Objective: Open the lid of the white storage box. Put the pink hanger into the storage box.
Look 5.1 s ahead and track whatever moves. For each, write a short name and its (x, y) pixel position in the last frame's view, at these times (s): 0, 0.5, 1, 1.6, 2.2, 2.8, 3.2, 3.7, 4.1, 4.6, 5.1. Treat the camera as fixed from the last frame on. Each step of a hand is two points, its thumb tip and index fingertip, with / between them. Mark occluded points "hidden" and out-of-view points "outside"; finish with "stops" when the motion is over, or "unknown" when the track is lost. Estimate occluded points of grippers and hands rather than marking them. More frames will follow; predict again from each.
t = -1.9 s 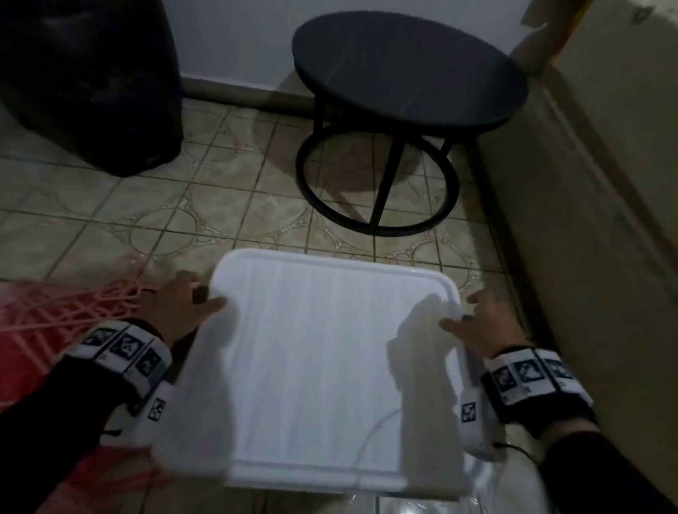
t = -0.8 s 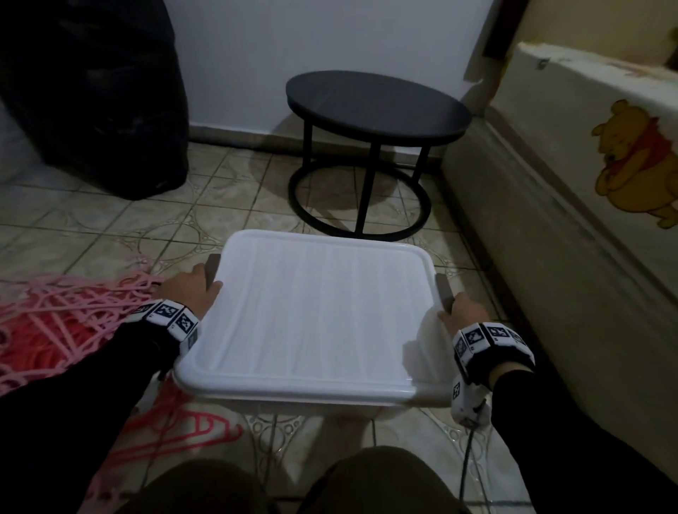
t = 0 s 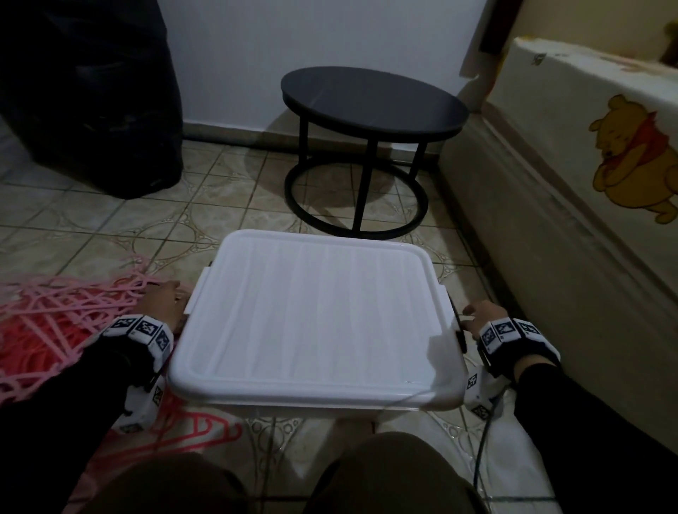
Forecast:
white box lid: (321, 315) (322, 316) (321, 291) (337, 218) (333, 212) (337, 210) (324, 252) stops
white storage box: (316, 409) (316, 409) (316, 409) (316, 409) (316, 409) (316, 409) (315, 299) (315, 326) (318, 322) (320, 335) (325, 336)
left hand: (180, 295)/(174, 290) (204, 299)/(184, 312) (197, 270)/(187, 267) (218, 181)/(218, 193) (248, 190)/(244, 192) (264, 199)/(253, 190) (241, 236)/(227, 236) (210, 294)/(201, 297) (213, 284)/(204, 287) (211, 300)/(200, 304) (155, 309)/(140, 331)
right hand: (461, 324)/(465, 320) (442, 328)/(451, 343) (458, 310)/(464, 300) (440, 232)/(449, 225) (416, 213)/(429, 209) (403, 211)/(421, 204) (410, 250)/(433, 241) (439, 307)/(445, 300) (442, 298)/(448, 296) (443, 311)/(450, 302) (413, 290)/(418, 284)

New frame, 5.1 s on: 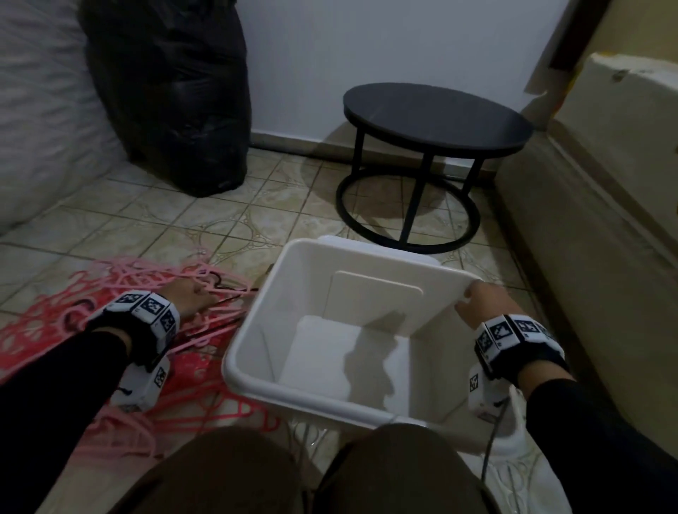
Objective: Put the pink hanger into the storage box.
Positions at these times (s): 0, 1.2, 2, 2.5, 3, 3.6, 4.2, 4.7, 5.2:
white storage box: (366, 339) (359, 289) stops
bunch of pink hangers with a black one: (159, 281) (159, 281) (159, 281) (140, 290) (137, 283) (135, 296) (134, 294) (132, 291) (151, 271)
bunch of pink hangers: (117, 413) (117, 413) (117, 413) (78, 424) (77, 422) (84, 420) (90, 413) (96, 412) (102, 410)
left hand: (217, 295)/(203, 312) (118, 351)/(44, 355) (113, 344)/(58, 357) (104, 346)/(56, 360) (48, 354)/(52, 370) (84, 358)/(13, 392) (104, 350)/(37, 377) (95, 347)/(26, 368) (103, 345)/(31, 365)
right hand: (460, 303)/(465, 298) (206, 295)/(206, 296) (212, 311)/(218, 279) (179, 317)/(204, 302) (178, 287)/(189, 288) (180, 316)/(200, 296) (165, 312)/(199, 290) (168, 310)/(193, 303) (188, 278)/(208, 260)

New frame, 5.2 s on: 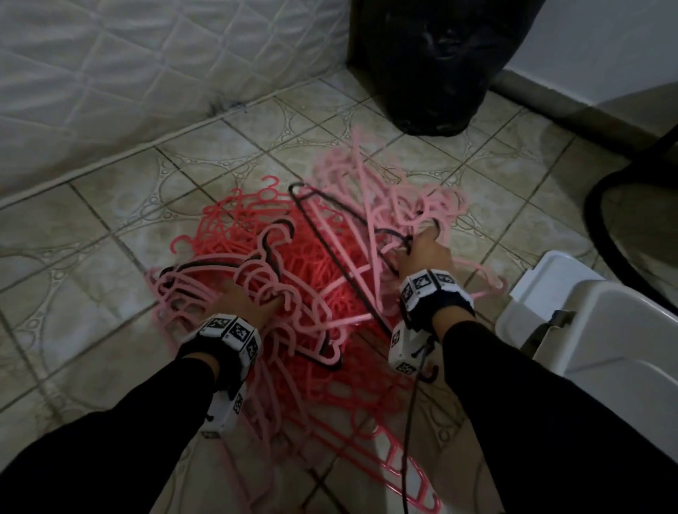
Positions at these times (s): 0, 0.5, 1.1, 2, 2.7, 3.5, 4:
bunch of pink hangers with a black one: (376, 233) (368, 212) (360, 168) outside outside outside outside
bunch of pink hangers: (244, 313) (250, 307) (240, 292) outside outside outside outside
left hand: (288, 292)/(220, 277) (280, 295)/(227, 283) (216, 260)/(194, 249) outside outside outside (662, 397)/(665, 416)
right hand: (397, 250)/(428, 236) (398, 246)/(430, 223) (396, 205)/(422, 189) outside outside outside outside

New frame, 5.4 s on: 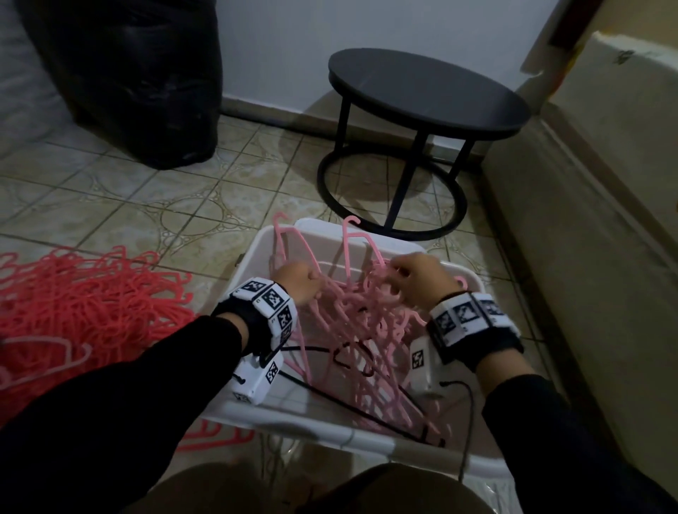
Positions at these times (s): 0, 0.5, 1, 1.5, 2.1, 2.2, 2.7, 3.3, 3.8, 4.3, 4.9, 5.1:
bunch of pink hangers with a black one: (360, 323) (363, 299) (369, 290) (367, 287) (367, 289) (370, 283) (368, 283) (364, 288) (342, 298) (317, 283) (320, 282) (321, 278)
left hand: (322, 280)/(319, 297) (337, 266)/(332, 268) (322, 274)/(330, 285) (281, 266)/(293, 268) (317, 273)/(325, 270) (332, 283)/(341, 282) (326, 288)/(336, 285) (324, 278)/(319, 296) (358, 238)/(356, 259) (307, 166)/(301, 208) (287, 214)/(289, 244) (287, 218)/(289, 247)
right hand: (384, 271)/(384, 281) (426, 235)/(420, 249) (438, 239)/(430, 249) (450, 247)/(441, 252) (437, 252)/(432, 264) (424, 245)/(417, 257) (436, 244)/(423, 248) (407, 224)/(399, 237) (321, 266)/(340, 240) (424, 280)/(426, 272) (420, 321)/(444, 317) (417, 332)/(435, 324)

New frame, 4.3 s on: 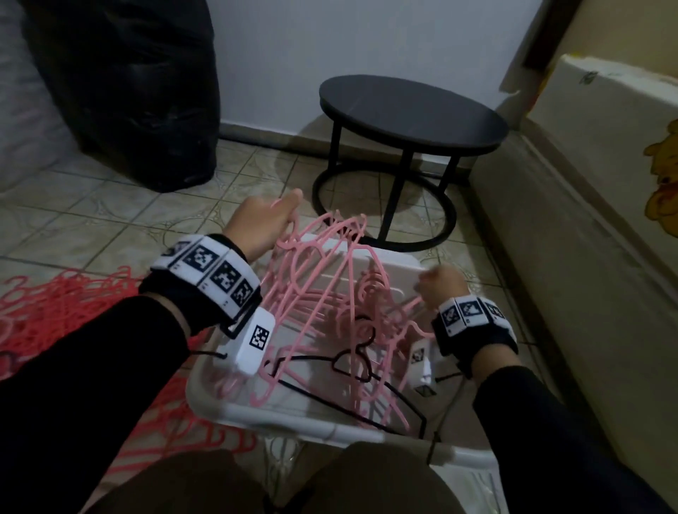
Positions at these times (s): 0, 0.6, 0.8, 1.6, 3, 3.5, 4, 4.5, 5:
bunch of pink hangers with a black one: (312, 291) (316, 291) (317, 287) (295, 289) (301, 280) (303, 282) (302, 287) (279, 272) (339, 298)
left hand: (300, 187)/(296, 224) (284, 230)/(287, 257) (285, 234)/(287, 260) (280, 216)/(287, 244) (292, 240)/(295, 261) (296, 241)/(299, 264) (292, 227)/(295, 253) (264, 199)/(278, 230) (341, 232)/(350, 254)
right hand: (413, 287)/(415, 279) (413, 326)/(435, 322) (410, 337)/(427, 329) (405, 314)/(410, 308) (362, 322)/(364, 310) (371, 320)/(370, 315) (383, 298)/(383, 295) (434, 254)/(430, 252) (374, 245)/(377, 236)

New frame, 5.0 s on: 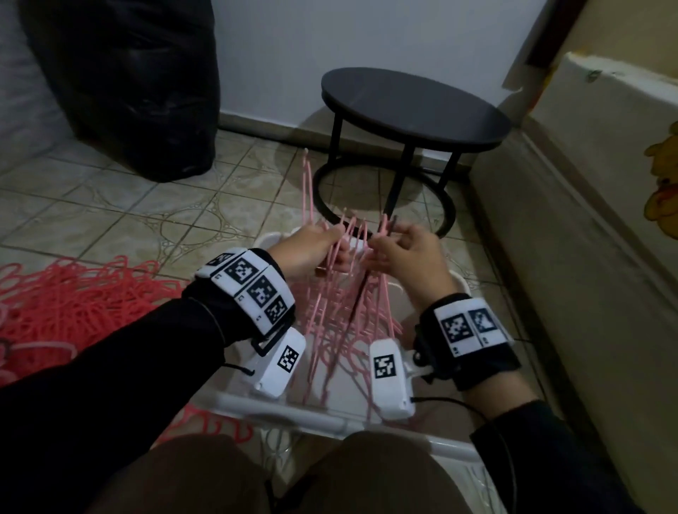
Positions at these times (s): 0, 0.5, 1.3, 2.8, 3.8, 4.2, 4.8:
bunch of pink hangers with a black one: (339, 291) (334, 297) (334, 295) (332, 292) (295, 275) (288, 272) (293, 269)
left hand: (342, 225)/(351, 248) (344, 222)/(340, 256) (344, 237)/(333, 263) (340, 221)/(334, 256) (307, 209)/(293, 223) (300, 204)/(289, 223) (302, 204)/(290, 226)
right hand: (375, 238)/(378, 230) (329, 251)/(344, 236) (343, 255)/(346, 247) (377, 245)/(365, 240) (359, 344)/(359, 332) (364, 321)/(358, 321) (357, 344)/(365, 337)

